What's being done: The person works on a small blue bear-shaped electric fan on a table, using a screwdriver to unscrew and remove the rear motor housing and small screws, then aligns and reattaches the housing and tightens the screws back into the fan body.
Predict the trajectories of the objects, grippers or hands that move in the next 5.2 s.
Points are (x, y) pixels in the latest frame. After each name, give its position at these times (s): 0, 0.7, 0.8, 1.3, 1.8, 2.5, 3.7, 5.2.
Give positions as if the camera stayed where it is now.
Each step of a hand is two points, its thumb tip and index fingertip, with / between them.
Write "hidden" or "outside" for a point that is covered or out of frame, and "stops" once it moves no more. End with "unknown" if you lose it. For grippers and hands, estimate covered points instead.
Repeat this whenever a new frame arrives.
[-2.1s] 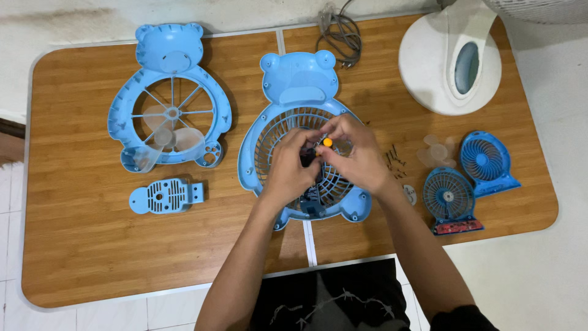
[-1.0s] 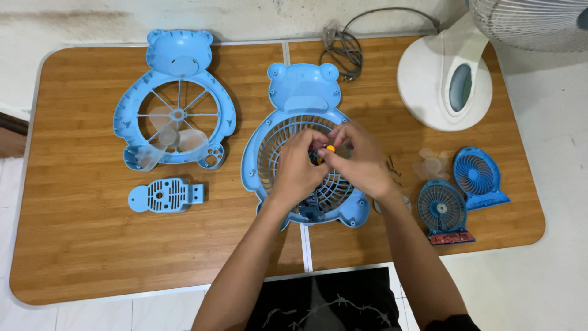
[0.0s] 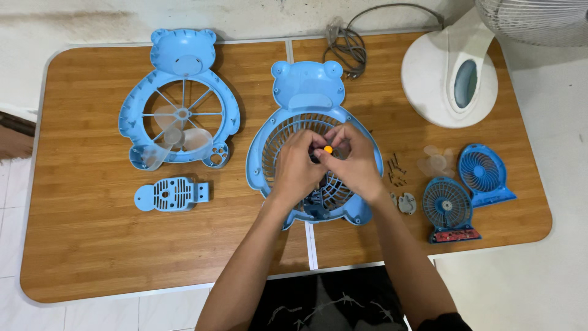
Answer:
left hand: (328, 155)/(322, 144) (334, 164)/(330, 137) (337, 160)/(324, 135) (329, 161)/(326, 142) (334, 165)/(329, 139) (326, 159)/(328, 142) (331, 160)/(331, 139) (330, 163)/(334, 143)
right hand: (316, 154)/(332, 146) (333, 151)/(334, 146) (333, 148)/(341, 144) (334, 152)/(323, 146) (330, 144)/(344, 143) (335, 149)/(325, 141) (333, 149)/(324, 141) (327, 154)/(329, 144)

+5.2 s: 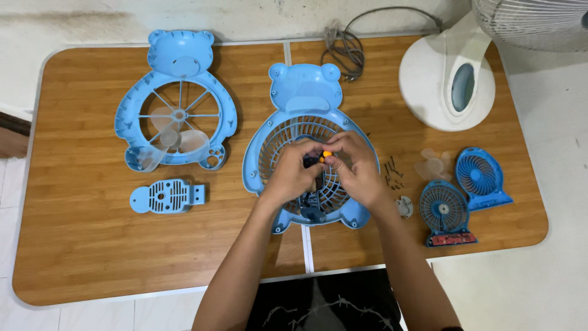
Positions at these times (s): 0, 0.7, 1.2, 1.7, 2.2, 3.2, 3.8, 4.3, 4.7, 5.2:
black and orange screwdriver: (324, 157) (328, 155) (326, 154) (325, 155) (328, 156) (326, 156) (324, 158) (323, 155) (324, 155) (291, 145)
left hand: (328, 168)/(332, 148) (326, 163)/(333, 146) (331, 162)/(323, 146) (330, 164)/(335, 146) (328, 160)/(328, 148) (330, 161)/(322, 151) (329, 164)/(318, 156) (324, 163)/(318, 157) (320, 164)/(319, 158) (296, 153)/(301, 143)

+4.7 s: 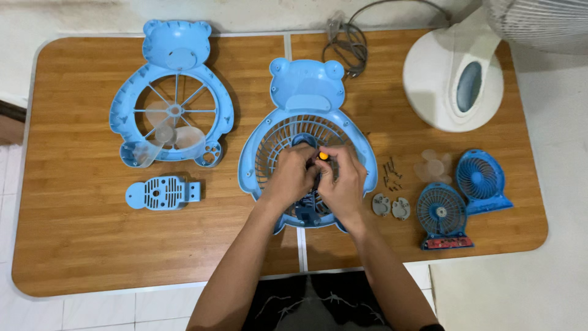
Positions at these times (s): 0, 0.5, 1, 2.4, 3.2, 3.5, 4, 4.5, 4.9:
black and orange screwdriver: (322, 158) (288, 147) (303, 165) (294, 161) (218, 158) (156, 185) (146, 196) (135, 201) (189, 167)
blue slotted motor cover: (164, 193) (164, 193) (164, 193) (164, 193) (164, 193) (164, 193) (158, 190) (163, 181) (218, 156)
left hand: (317, 167)/(316, 160) (293, 155)/(298, 145) (290, 165)/(297, 156) (281, 165)/(287, 156) (222, 163)/(221, 157) (163, 186)/(159, 181) (155, 196)/(144, 189) (151, 193)/(141, 190) (201, 159)/(197, 147)
right hand: (319, 157)/(324, 149) (327, 159)/(328, 144) (315, 170)/(313, 165) (313, 169)/(305, 161) (241, 171)/(240, 152) (189, 202)/(164, 166) (185, 210)/(166, 170) (173, 207)/(184, 167) (229, 161)/(236, 133)

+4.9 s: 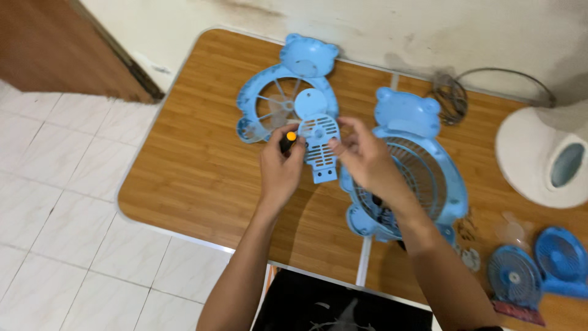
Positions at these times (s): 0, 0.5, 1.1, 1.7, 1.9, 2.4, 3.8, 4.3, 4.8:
black and orange screwdriver: (288, 142) (381, 143) (382, 164) (379, 169) stops
blue slotted motor cover: (318, 138) (401, 154) (387, 178) stops
blue bear-shaped fan body with grille: (405, 167) (405, 167) (405, 167) (405, 167) (405, 167) (405, 167) (405, 167) (392, 155) (392, 155)
left hand: (302, 137)/(299, 126) (390, 151)/(381, 145) (381, 171)/(377, 161) (379, 179)/(374, 165) (376, 179)/(374, 167) (373, 187)/(374, 160) (371, 199)/(371, 163) (369, 190)/(372, 163) (369, 191)/(371, 165)
right hand: (330, 144)/(337, 122) (415, 150)/(412, 137) (396, 174)/(394, 165) (396, 172)/(394, 164) (389, 178)/(394, 160) (382, 209)/(390, 156) (382, 214)/(387, 162) (383, 210)/(390, 159) (386, 208)/(389, 158)

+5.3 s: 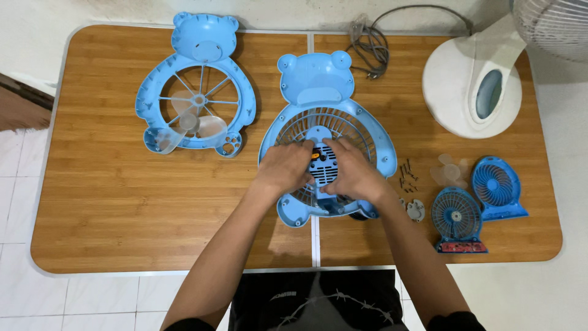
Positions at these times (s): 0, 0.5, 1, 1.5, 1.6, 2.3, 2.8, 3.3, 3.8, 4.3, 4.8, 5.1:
left hand: (310, 182)/(307, 152) (310, 177)/(307, 147) (306, 179)/(312, 143) (306, 176)/(307, 147) (306, 176)/(308, 143) (311, 186)/(309, 148) (305, 174)/(309, 147) (307, 174)/(309, 146) (307, 179)/(313, 139) stops

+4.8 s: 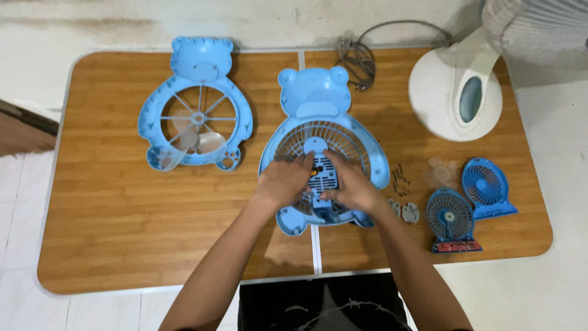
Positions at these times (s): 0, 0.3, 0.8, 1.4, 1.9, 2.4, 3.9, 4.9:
black and orange screwdriver: (313, 171) (312, 173) (312, 174) (312, 167) (312, 168) (304, 148) (274, 146) (278, 147)
left hand: (306, 193)/(310, 151) (305, 192)/(309, 153) (305, 190)/(309, 154) (308, 191)/(311, 153) (309, 191)/(310, 154) (311, 157)/(310, 135) (273, 154)/(271, 136) (276, 159)/(275, 141)
right hand: (318, 198)/(324, 147) (331, 198)/(326, 152) (329, 184)/(326, 153) (324, 182)/(320, 149) (324, 182)/(319, 152) (322, 179)/(322, 150) (307, 198)/(309, 152) (325, 201)/(318, 157)

